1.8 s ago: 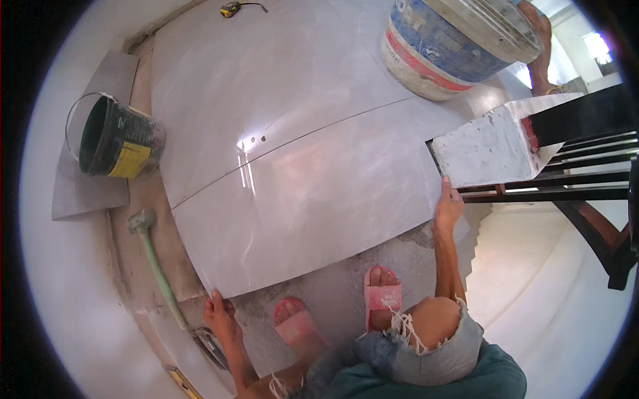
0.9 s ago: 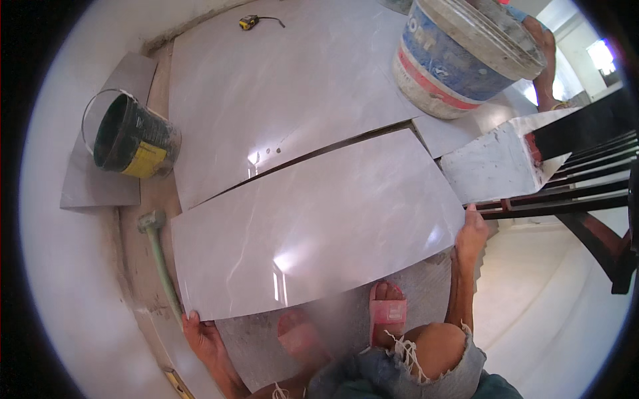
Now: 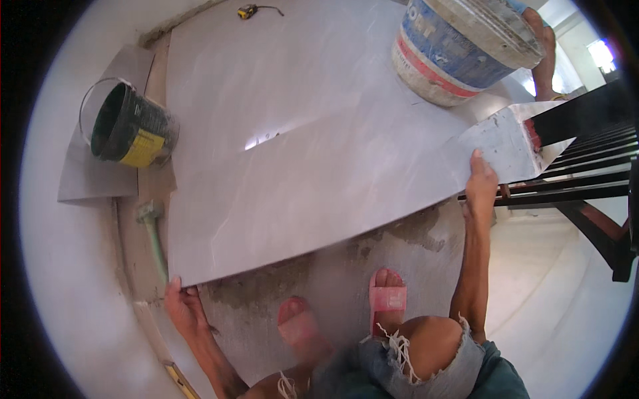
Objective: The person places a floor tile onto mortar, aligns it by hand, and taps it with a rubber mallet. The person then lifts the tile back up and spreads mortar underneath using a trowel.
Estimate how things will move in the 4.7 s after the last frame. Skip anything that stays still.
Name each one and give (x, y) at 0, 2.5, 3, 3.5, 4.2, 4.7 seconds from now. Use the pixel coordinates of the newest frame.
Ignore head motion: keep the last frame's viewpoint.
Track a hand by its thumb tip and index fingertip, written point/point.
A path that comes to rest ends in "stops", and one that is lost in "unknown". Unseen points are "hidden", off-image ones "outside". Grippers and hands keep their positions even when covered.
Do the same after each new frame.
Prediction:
large grey glossy floor tile: (315, 190) hidden (259, 101) (247, 81) (249, 86) (264, 76)
left hand: (175, 277)/(174, 269) (216, 349)/(208, 347) (167, 294)/(157, 293) (255, 319)/(236, 310) (291, 309)/(276, 300) (236, 202)/(226, 173)

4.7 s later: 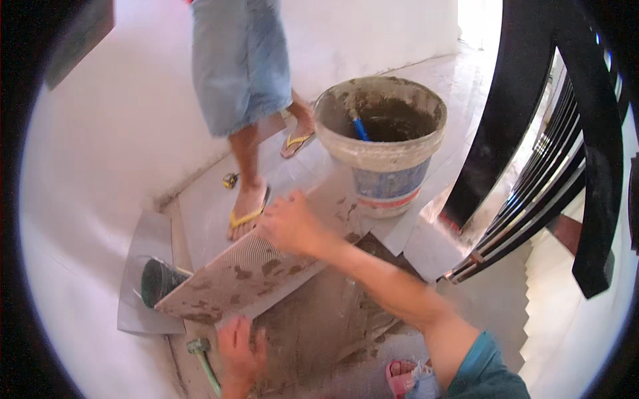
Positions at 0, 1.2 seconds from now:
large grey glossy floor tile: (255, 261) (264, 247)
blue-handled trowel: (356, 120) (367, 148)
left hand: (260, 335)/(249, 321) (359, 134)/(357, 125)
right hand: (258, 233)/(265, 222) (279, 204)/(273, 185)

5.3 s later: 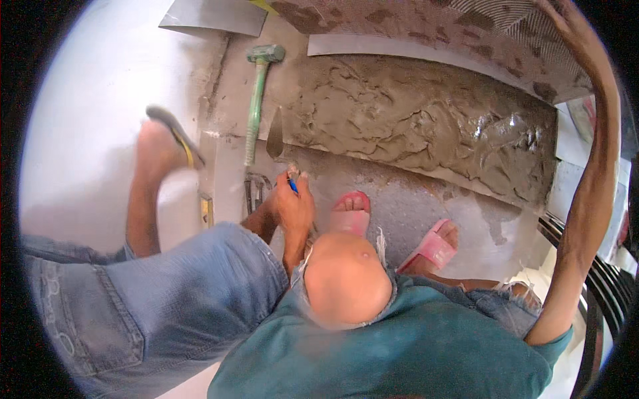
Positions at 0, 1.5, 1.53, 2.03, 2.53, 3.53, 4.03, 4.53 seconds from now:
large grey glossy floor tile: (439, 25) (449, 5) (448, 4) (457, 12) (424, 10) hidden hidden (439, 39)
blue-handled trowel: (284, 163) (283, 169) (283, 168) (287, 170) (322, 163) (478, 159) (432, 229) (389, 204)
left hand: (300, 172)/(289, 172) (281, 163)/(284, 175) (281, 162)/(284, 174) (277, 162)/(292, 174) (323, 158)/(324, 168) (461, 177)/(455, 162) (417, 242)/(411, 224) (367, 225)/(372, 209)

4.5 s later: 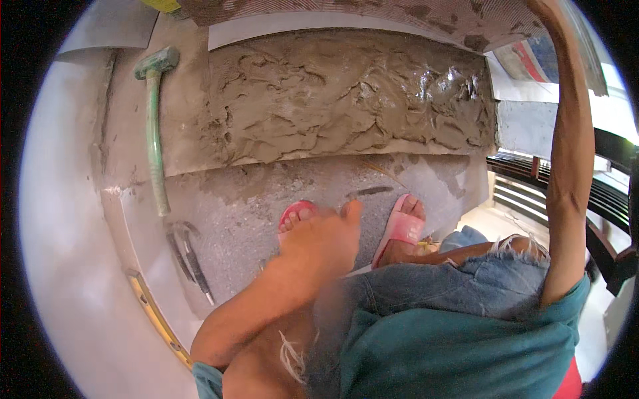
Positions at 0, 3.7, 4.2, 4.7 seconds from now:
large grey glossy floor tile: (359, 8) hidden hidden outside
blue-handled trowel: (351, 199) (362, 202) (250, 238) (240, 239)
left hand: (337, 234)/(333, 213) (358, 233)/(350, 212) (265, 260)/(252, 255) (255, 254)/(244, 251)

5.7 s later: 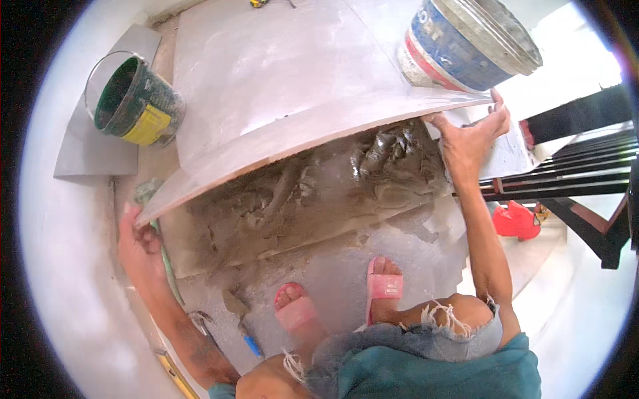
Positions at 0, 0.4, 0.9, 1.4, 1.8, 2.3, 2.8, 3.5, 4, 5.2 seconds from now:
large grey glossy floor tile: (315, 130) (327, 151) (297, 120) (282, 114) (299, 158) (324, 192) (323, 187) (327, 181) (310, 179) (336, 190)
left hand: (120, 207)/(137, 209) (138, 221)/(142, 220) (125, 185)/(135, 198) (142, 174)/(147, 199) (158, 183)/(161, 189) (189, 238)/(191, 245) (189, 221)/(185, 234) (193, 218)/(188, 230) (191, 223)/(187, 234) (245, 165)/(216, 143)
right hand: (423, 111)/(496, 91) (502, 133)/(490, 124) (469, 104)/(463, 99) (460, 100)/(461, 97) (443, 155)/(443, 148) (436, 214)/(432, 201) (422, 216)/(425, 201) (431, 203)/(430, 191) (423, 210)/(422, 199) (450, 198)/(440, 195)

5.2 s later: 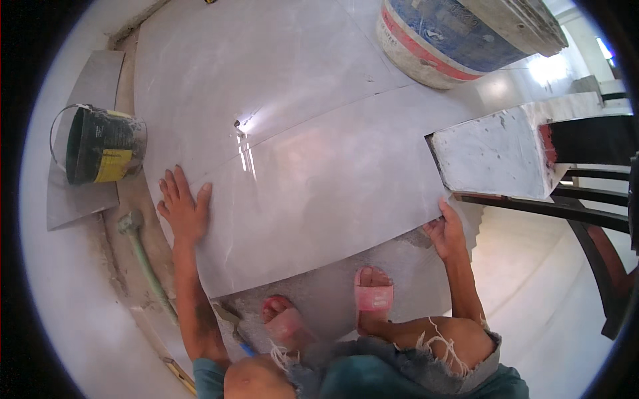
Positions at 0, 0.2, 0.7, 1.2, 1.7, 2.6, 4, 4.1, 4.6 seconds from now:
large grey glossy floor tile: (312, 195) (310, 197) (305, 193) (302, 186) stops
green rubber mallet: (146, 266) (146, 266) (146, 266) (146, 266) (143, 263) (181, 268) (249, 220) (257, 216) (291, 212)
left hand: (206, 186)/(176, 169) (205, 186)/(174, 168) (205, 223)/(174, 205) (203, 300)/(192, 298) (164, 291)/(151, 289) (199, 297)/(200, 303) (242, 267)/(232, 270) (249, 263)/(237, 267) (275, 257)/(260, 258)
right hand: (443, 199)/(433, 193) (445, 194)/(434, 192) (446, 194)/(443, 186) (461, 173)/(457, 172) (458, 177)/(459, 173) (452, 187)/(460, 177) (444, 199)/(452, 185) (439, 199)/(446, 186) (437, 195)/(438, 190)

